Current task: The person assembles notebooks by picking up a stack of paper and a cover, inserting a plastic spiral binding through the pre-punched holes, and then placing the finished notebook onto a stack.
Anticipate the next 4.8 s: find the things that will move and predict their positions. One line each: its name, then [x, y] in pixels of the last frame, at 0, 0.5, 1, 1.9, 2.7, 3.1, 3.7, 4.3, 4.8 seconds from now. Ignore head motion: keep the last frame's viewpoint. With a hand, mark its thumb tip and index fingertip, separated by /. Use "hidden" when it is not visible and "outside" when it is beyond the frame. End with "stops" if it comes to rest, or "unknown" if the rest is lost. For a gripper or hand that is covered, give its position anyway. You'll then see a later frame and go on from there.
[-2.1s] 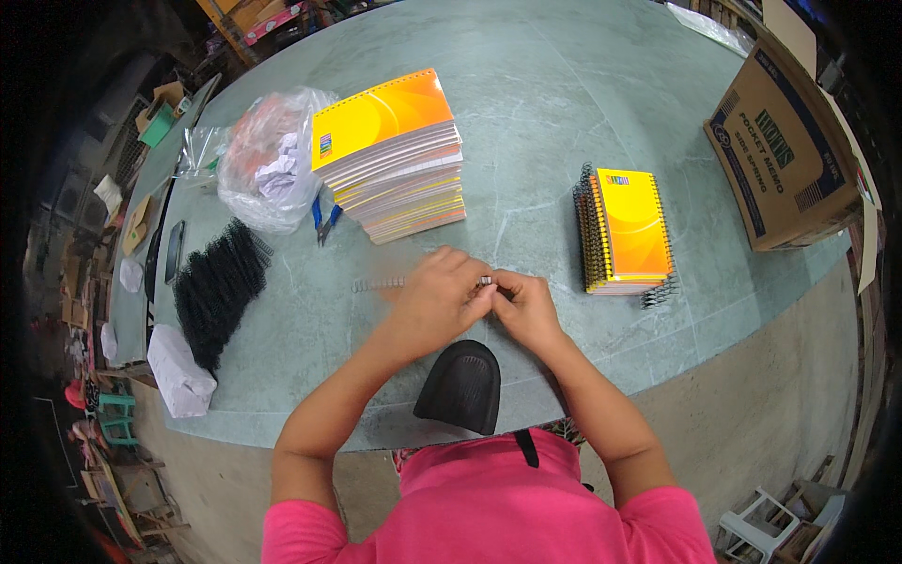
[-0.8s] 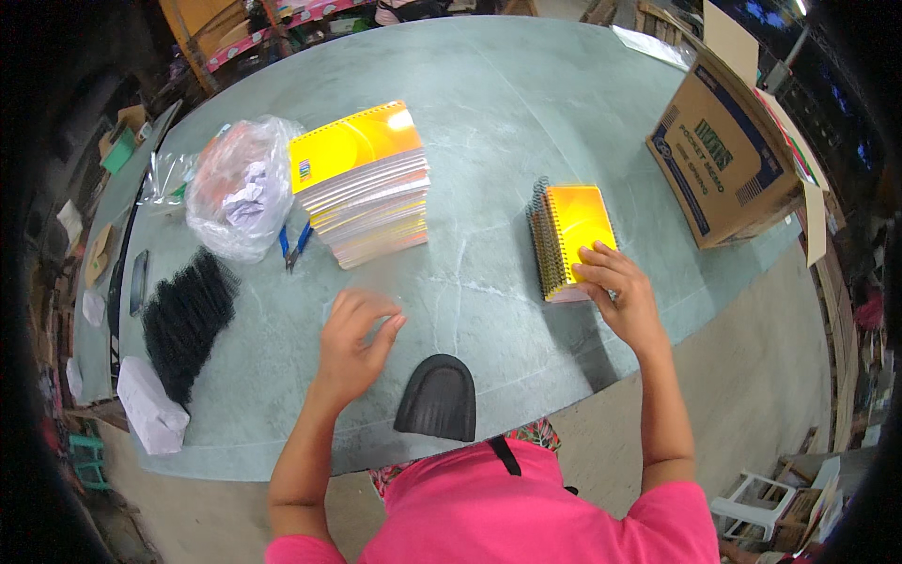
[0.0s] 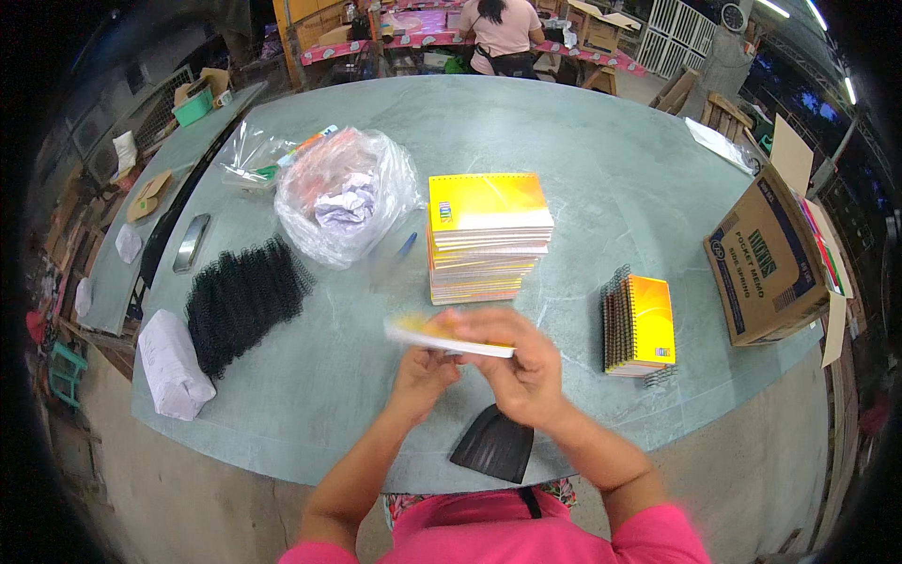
yellow-orange notebook: [451, 338] [476, 363] [477, 368] [484, 346] [485, 351] [488, 357] [484, 362] [490, 353] [497, 349]
black rubber pad: [495, 443] [495, 443] [495, 443] [495, 443] [495, 443] [495, 443] [493, 442] [459, 358] [459, 326]
black spiral coil: hidden hidden [294, 267] [415, 355] [423, 350] [414, 357] [414, 348] hidden hidden
left hand: [466, 360]/[457, 330] [465, 380]/[459, 358] [320, 277]/[311, 271] [442, 350]/[438, 346] [442, 360]/[435, 339] [434, 365]/[429, 347] [491, 411]/[489, 387] [449, 347]/[454, 325] [434, 314]/[431, 284]
right hand: [468, 357]/[457, 334] [473, 372]/[479, 357] [466, 371]/[472, 360] [475, 341]/[471, 328] [455, 352]/[452, 339] [456, 357]/[453, 341] [477, 357]/[476, 341] [509, 361]/[501, 347] [513, 357]/[505, 343]

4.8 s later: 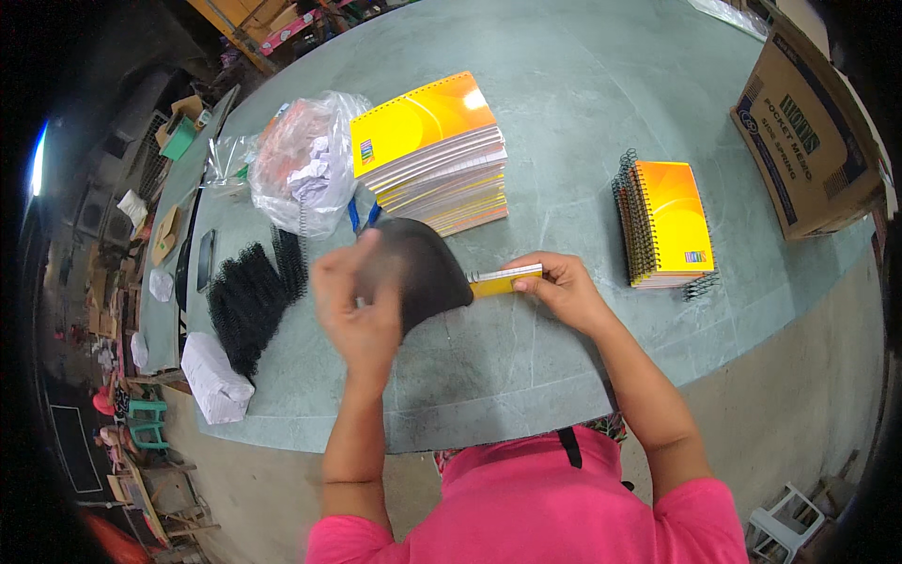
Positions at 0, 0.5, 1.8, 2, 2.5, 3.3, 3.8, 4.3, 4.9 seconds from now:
yellow-orange notebook: [486, 283] [497, 286] [471, 288] [469, 291] [509, 284] [672, 209] stops
black rubber pad: [414, 275] [433, 277] [506, 392] stops
black spiral coil: hidden hidden [460, 281] [459, 284] [503, 276] [701, 214] [703, 224] [702, 215] [702, 215]
left hand: [395, 265]/[376, 236] [436, 276]/[431, 247] [520, 293]/[525, 271] [521, 295]/[528, 274] [497, 288]/[496, 263] [515, 297]/[518, 282] [601, 303]/[589, 248] [678, 329]/[668, 271] [702, 413]/[678, 374]
right hand: [516, 286]/[504, 272] [506, 297]/[491, 280] [508, 294]/[498, 284] [510, 294]/[500, 284] [529, 288]/[520, 275] [691, 210]/[696, 195] [692, 192]/[695, 172] [735, 175]/[754, 148] unknown

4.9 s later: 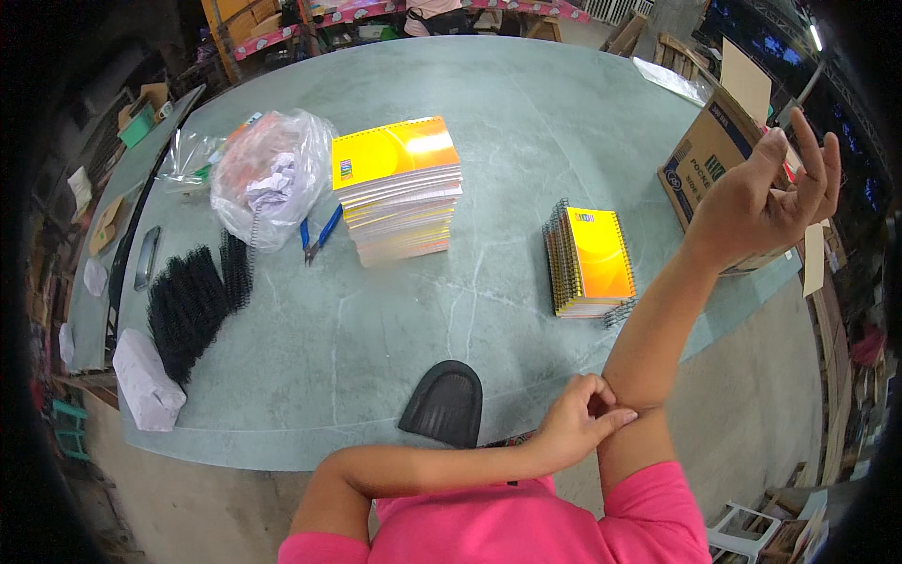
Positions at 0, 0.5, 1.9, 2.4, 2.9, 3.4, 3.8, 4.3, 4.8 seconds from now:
yellow-orange notebook: [395, 151] [395, 151] [388, 288] [424, 327] [419, 322] [412, 308] [434, 305] [440, 312] [428, 310]
black spiral coil: hidden hidden hidden hidden [247, 250] [254, 308] [352, 328] [367, 332] [355, 326]
left hand: [631, 415]/[605, 386] [627, 492]/[627, 486] [354, 294]/[350, 275] [393, 345]/[391, 317] [253, 248]/[246, 257] [259, 305]/[271, 300] [367, 326]/[374, 314] [387, 328]/[383, 317] [376, 328]/[367, 313]
right hand: [775, 131]/[783, 114] [603, 201]/[601, 173] [407, 301]/[410, 280] [421, 339]/[409, 320] [425, 326]/[412, 312] [398, 312]/[394, 301] [403, 311]/[394, 301] [395, 326]/[404, 308] [392, 325]/[390, 311]

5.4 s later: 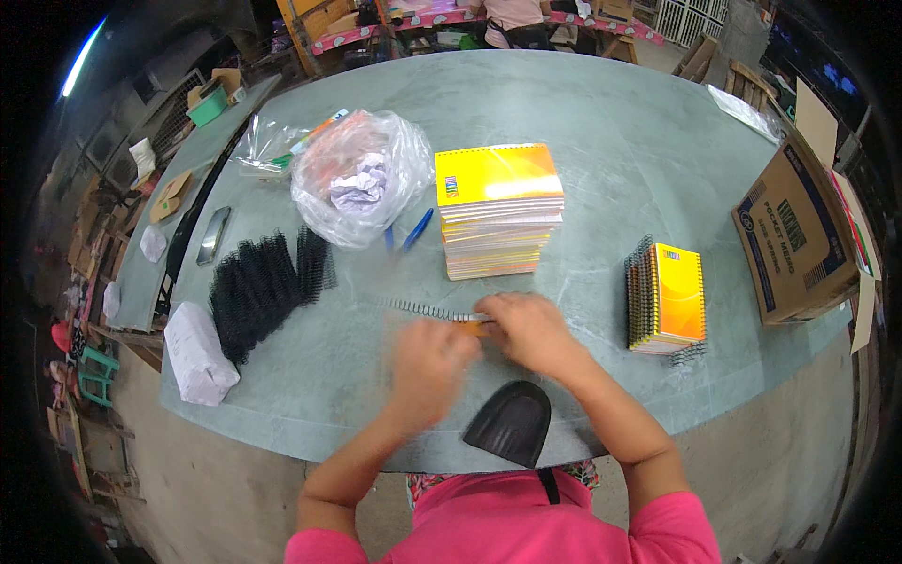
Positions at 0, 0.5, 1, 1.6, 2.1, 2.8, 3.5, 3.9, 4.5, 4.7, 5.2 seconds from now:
yellow-orange notebook: [500, 323] [502, 319] [509, 317] [514, 318] [492, 319] [491, 323] [491, 320] [550, 325] [677, 289] stops
black rubber pad: [510, 423] [464, 369] [473, 333] [487, 316] [507, 414] stops
black spiral coil: [434, 310] [436, 306] hidden hidden [484, 308] [484, 316] [487, 314] [542, 325] [659, 285] stops
left hand: [475, 358]/[470, 339] [454, 352]/[463, 324] [466, 326]/[472, 300] [476, 306]/[479, 283] [509, 382]/[523, 359] [538, 337]/[540, 318] [529, 337]/[540, 322] [523, 315]/[534, 282] [524, 338]/[536, 322] [535, 348]/[544, 333] [472, 212]/[468, 186]
right hand: [492, 329]/[485, 312] [521, 327]/[514, 308] [524, 328]/[513, 311] [513, 329]/[501, 310] [507, 328]/[496, 310] [514, 337]/[503, 330] [515, 338]/[503, 333] [575, 344]/[553, 311] [653, 317]/[699, 278] [642, 292]/[678, 247] [637, 283]/[664, 234]

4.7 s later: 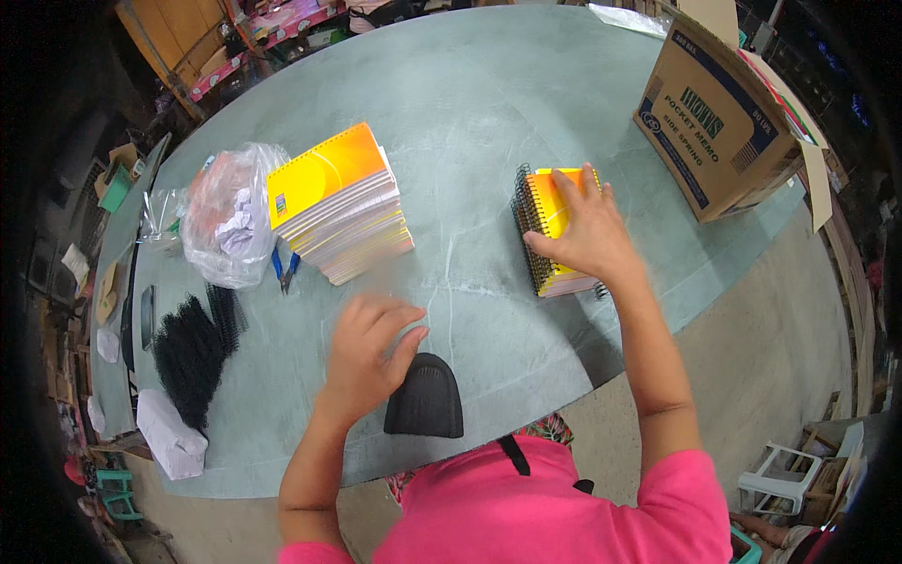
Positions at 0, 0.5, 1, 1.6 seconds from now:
yellow-orange notebook: [326, 173] [326, 173] [428, 233] [406, 315]
left hand: [418, 332]/[418, 315] [313, 220]/[299, 197] [391, 316]/[387, 294] [258, 320]/[251, 330]
right hand: [534, 233]/[565, 172] [517, 227]/[531, 165] [430, 254]/[429, 211] [413, 319]/[411, 306]

